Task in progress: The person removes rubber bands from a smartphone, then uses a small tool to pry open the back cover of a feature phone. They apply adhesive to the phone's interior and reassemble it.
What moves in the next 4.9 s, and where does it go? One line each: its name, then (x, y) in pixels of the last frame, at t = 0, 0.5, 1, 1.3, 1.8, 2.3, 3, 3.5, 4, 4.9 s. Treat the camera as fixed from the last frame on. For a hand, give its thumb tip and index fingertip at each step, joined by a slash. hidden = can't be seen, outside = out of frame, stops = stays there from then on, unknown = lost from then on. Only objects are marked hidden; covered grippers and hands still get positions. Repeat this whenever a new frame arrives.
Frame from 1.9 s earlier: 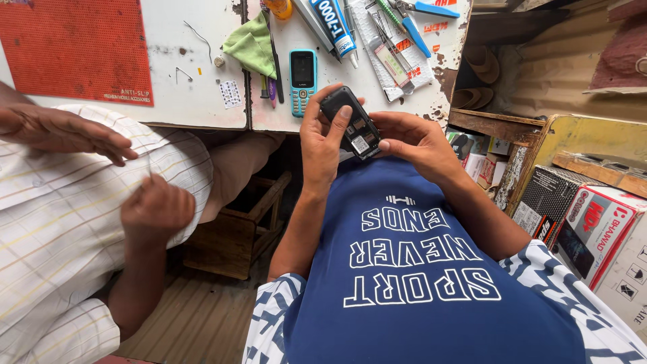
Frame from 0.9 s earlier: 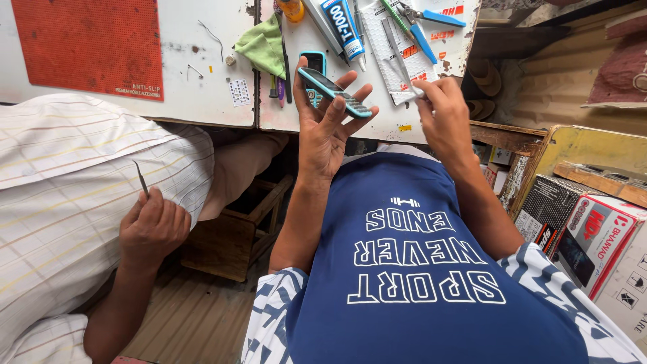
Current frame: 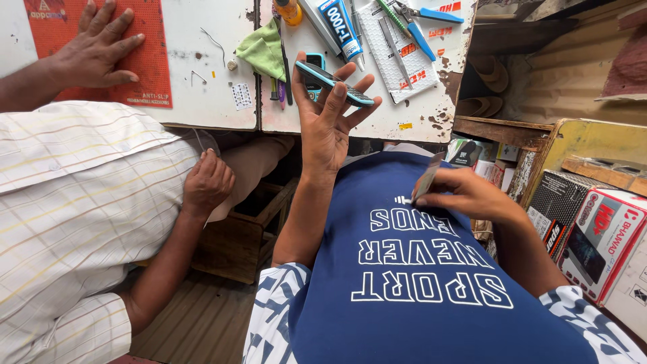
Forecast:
blue and black feature phone without back cover: (335, 84) (351, 85) (349, 87) (363, 92) (359, 90) (362, 91) stops
flat metal pry tool: (427, 179) (445, 112) (443, 121) (444, 121) (455, 126) (453, 135) (437, 154) (449, 140) (442, 148) (454, 136)
left hand: (338, 88)/(302, 54) (363, 93)/(317, 55) (370, 97)/(313, 56) (384, 103)/(331, 60) (363, 93)/(330, 58) (359, 91)/(336, 59) (368, 94)/(334, 58) (370, 95)/(337, 59) (373, 97)/(335, 60) (378, 103)/(330, 61)
right hand: (425, 200)/(416, 191) (400, 113)/(408, 105) (398, 115)/(404, 107) (401, 114)/(406, 106) (404, 122)/(412, 112) (402, 125)/(411, 114) stops

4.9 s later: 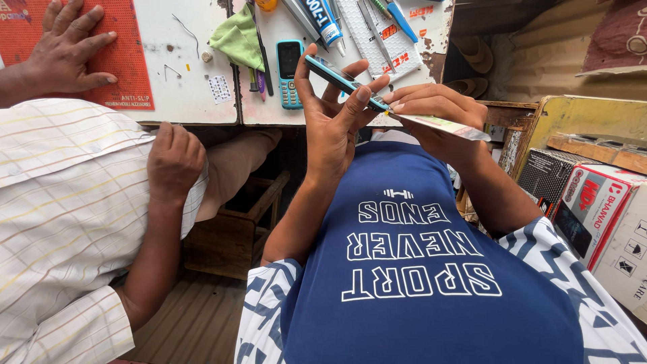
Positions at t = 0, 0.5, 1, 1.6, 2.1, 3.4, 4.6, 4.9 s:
flat metal pry tool: (441, 125) (443, 122) (417, 142) (437, 115) (440, 123) (445, 115) (432, 133) (431, 139)
left hand: (363, 92)/(312, 47) (365, 95)/(307, 50) (368, 99)/(302, 57) (364, 95)/(310, 53) (362, 94)/(313, 53) (347, 77)/(333, 45) (342, 84)/(329, 49) (348, 88)/(325, 49)

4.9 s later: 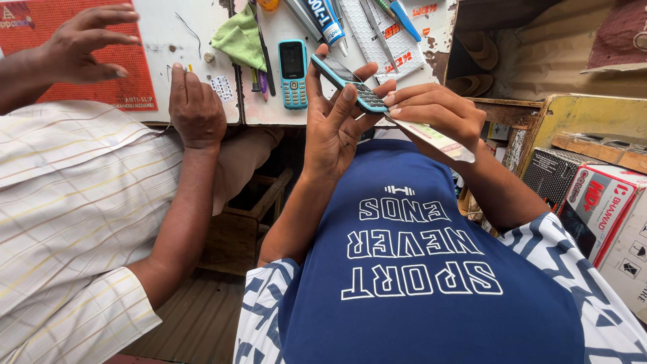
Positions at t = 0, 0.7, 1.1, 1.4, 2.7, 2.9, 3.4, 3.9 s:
blue and black feature phone without back cover: (349, 84) (341, 88) (334, 93) (332, 96) (328, 181) stops
flat metal pry tool: (432, 139) (429, 144) (430, 135) (423, 132) (380, 179) (375, 178) (373, 179) (369, 197)
left hand: (347, 88)/(324, 48) (355, 95)/(308, 49) (365, 105)/(288, 68) (367, 108)/(286, 78) (344, 183)/(309, 169) (343, 185)/(307, 170) (347, 182)/(306, 166) (348, 181)/(307, 165)
right hand: (386, 122)/(394, 110) (382, 125)/(389, 112) (382, 124)/(390, 110) (381, 125)/(386, 107) (371, 195)/(366, 187) (368, 195)/(363, 188) (367, 193)/(364, 187) (367, 196)/(359, 187)

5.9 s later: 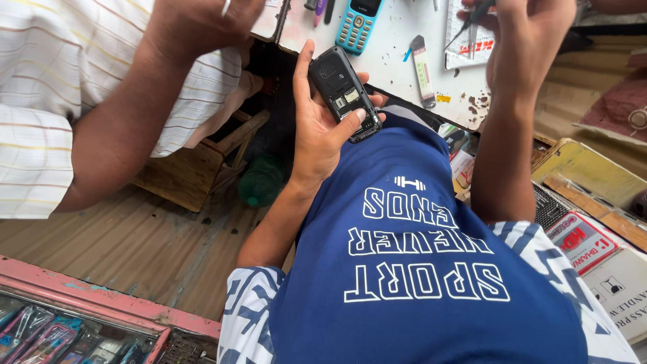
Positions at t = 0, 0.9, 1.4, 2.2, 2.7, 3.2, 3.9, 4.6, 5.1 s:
blue and black feature phone without back cover: (345, 94) (376, 125) (376, 129) (371, 127) (375, 124) (375, 123) (379, 123) (387, 106) (368, 88)
black precision screwdriver: (473, 18) (439, 153) (426, 156) (423, 159) (424, 163) (428, 159) (430, 161) (463, 133) hidden
left hand: (361, 115)/(309, 45) (386, 148)/(359, 79) (386, 152)/(362, 86) (384, 149)/(362, 83) (387, 146)/(365, 81) (385, 145)/(361, 78) (389, 144)/(365, 78) (397, 129)/(370, 58) (382, 105)/(344, 36)
right hand: outside (425, 163)/(463, 154) (400, 172)/(441, 163) (415, 172)/(429, 167) (427, 168)/(430, 168) (426, 184)/(451, 174) (434, 182)/(450, 174) (491, 149)/(508, 136) unknown

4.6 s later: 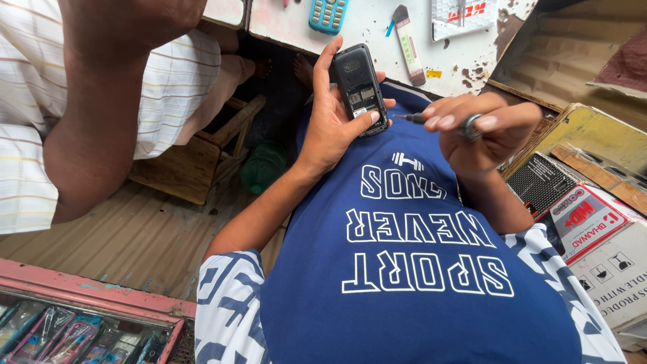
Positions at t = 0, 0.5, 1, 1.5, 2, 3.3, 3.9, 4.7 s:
blue and black feature phone without back cover: (361, 91) (336, 75) (330, 88) (315, 83) (322, 65) (368, 45) (367, 57) (350, 128)
flat metal pry tool: (408, 45) (408, 45) (408, 45) (408, 45) (404, 56) (482, 102) (461, 145) (405, 131)
black precision screwdriver: (437, 120) hidden hidden hidden (438, 38) stops
left hand: (375, 114)/(335, 40) (354, 92)/(301, 20) (350, 92)/(324, 47) (322, 82)/(301, 26) (305, 54)/(294, 8) (394, 61)/outside (401, 82)/(331, 3) (368, 139)/(336, 96)

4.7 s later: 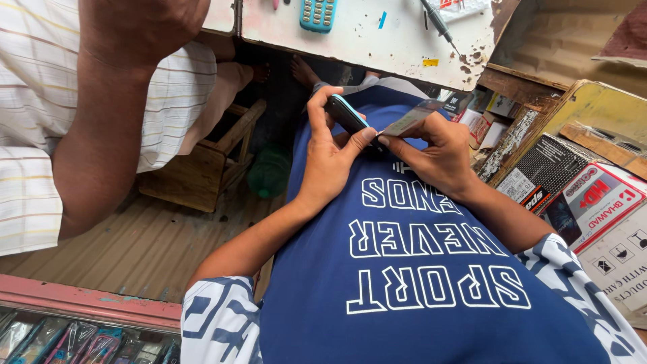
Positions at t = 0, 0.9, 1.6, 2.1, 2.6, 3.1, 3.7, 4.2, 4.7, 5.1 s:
blue and black feature phone without back cover: (353, 121) (360, 119) (366, 121) (378, 126) (385, 106) (395, 80) (402, 56) (377, 38) (377, 35) (370, 40)
flat metal pry tool: (409, 120) (409, 115) (410, 141) (437, 88) (480, 86) (507, 96) (541, 88) (503, 133) (494, 141) (442, 156)
left hand: (372, 131)/(337, 89) (389, 146)/(350, 84) (393, 148)/(357, 85) (397, 153)/(376, 88) (387, 129)/(373, 68) (379, 66)/(399, 37) (376, 53)/outside (366, 36)/outside (380, 48)/outside (391, 54)/outside
right hand: (385, 141)/(395, 131) (383, 137)/(392, 123) (383, 137)/(391, 126) (393, 110)/(405, 95) (420, 111)/(440, 96) (436, 111)/(444, 101) (458, 98)/(465, 87) (425, 101)/(450, 90) (421, 106)/(444, 87) (418, 103)/(428, 92)

